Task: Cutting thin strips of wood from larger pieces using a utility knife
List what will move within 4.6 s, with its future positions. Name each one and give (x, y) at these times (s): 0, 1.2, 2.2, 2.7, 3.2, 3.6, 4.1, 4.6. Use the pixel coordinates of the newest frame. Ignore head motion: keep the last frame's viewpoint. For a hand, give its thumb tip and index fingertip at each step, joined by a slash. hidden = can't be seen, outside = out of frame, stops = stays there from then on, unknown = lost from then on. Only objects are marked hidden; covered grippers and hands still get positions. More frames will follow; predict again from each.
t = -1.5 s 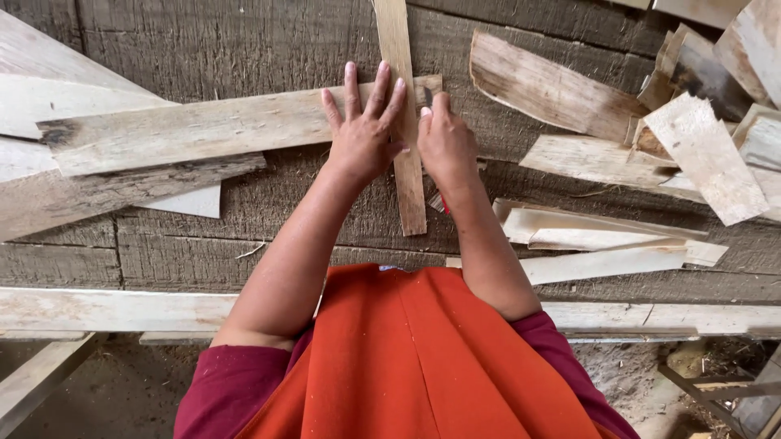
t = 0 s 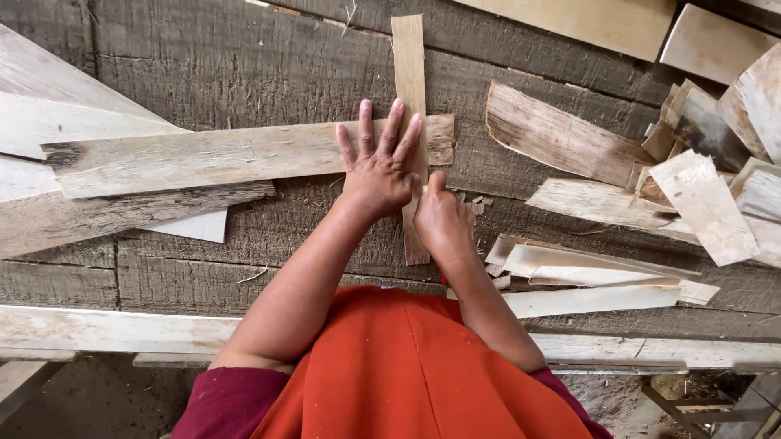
wide pale veneer strip: (250, 155) (250, 154) (252, 154) (252, 154) (253, 156) (253, 156) (248, 87) (324, 90)
narrow wooden guide strip: (412, 139) (413, 139) (413, 140) (412, 140) (413, 141) (414, 142) (471, 141) (468, 143)
red utility knife: hidden (443, 228) (448, 203) (444, 207) (443, 243) (452, 234) (463, 223) (394, 264)
left hand: (416, 179)/(419, 118) (413, 171)/(419, 117) (414, 177)/(417, 119) (412, 176)/(418, 119) (417, 178)/(419, 119) (414, 177)/(418, 122) (360, 191)/(406, 149) (344, 127)/(270, 100)
right hand: (428, 196)/(434, 184) (426, 162)/(434, 153) (439, 146)/(441, 136) (430, 139)/(431, 136) (427, 189)/(436, 174) (405, 210)/(432, 187) (441, 193)/(463, 176) (360, 249)/(371, 226)

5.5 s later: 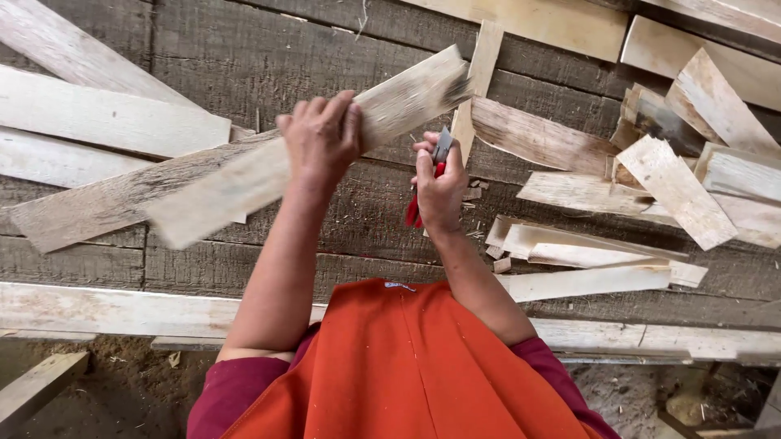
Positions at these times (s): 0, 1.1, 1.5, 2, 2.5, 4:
wide pale veneer strip: (307, 146) (295, 132) (298, 130) (303, 128) stops
narrow wooden guide strip: (465, 122) (472, 119) (418, 117) stops
red utility knife: (427, 179) (474, 176) (425, 180) (427, 178) (426, 175) (448, 187)
left hand: (356, 109)/(350, 96) (384, 145)/(392, 103) (412, 145)/(413, 103) (418, 150)/(417, 101) stops
right hand: (421, 153)/(426, 140) (454, 183)/(479, 160) (406, 186)/(431, 161) (406, 188)/(429, 159) (404, 188)/(430, 158) (448, 141)/(439, 152)

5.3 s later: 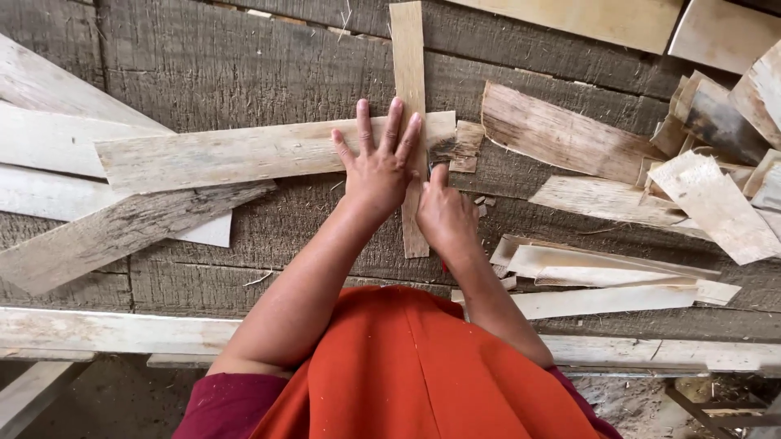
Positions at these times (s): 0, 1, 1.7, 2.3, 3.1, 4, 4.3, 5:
wide pale veneer strip: (276, 151) (276, 152) (275, 152) (277, 153) (277, 154) (247, 156) (153, 149) (200, 165)
narrow wooden guide strip: (411, 129) (410, 132) (410, 131) (411, 134) (412, 135) (410, 141) (428, 152) (380, 177)
red utility knife: (437, 219) (437, 180) (440, 218) (442, 178) (440, 195) (423, 211) (429, 217) hidden
left hand: (415, 174)/(417, 119) (408, 175)/(414, 121) (411, 177)/(415, 121) (410, 177)/(416, 123) (410, 176)/(415, 122) (361, 176)/(377, 115) (320, 190)/(336, 135) (386, 207)/(394, 165)
right hand: (429, 186)/(436, 176) (423, 145)/(434, 139) (427, 183)/(432, 180) (436, 155)/(442, 149) (429, 160)/(435, 154) (392, 211)/(432, 184) (405, 228)/(434, 201) (451, 170)/(439, 133)

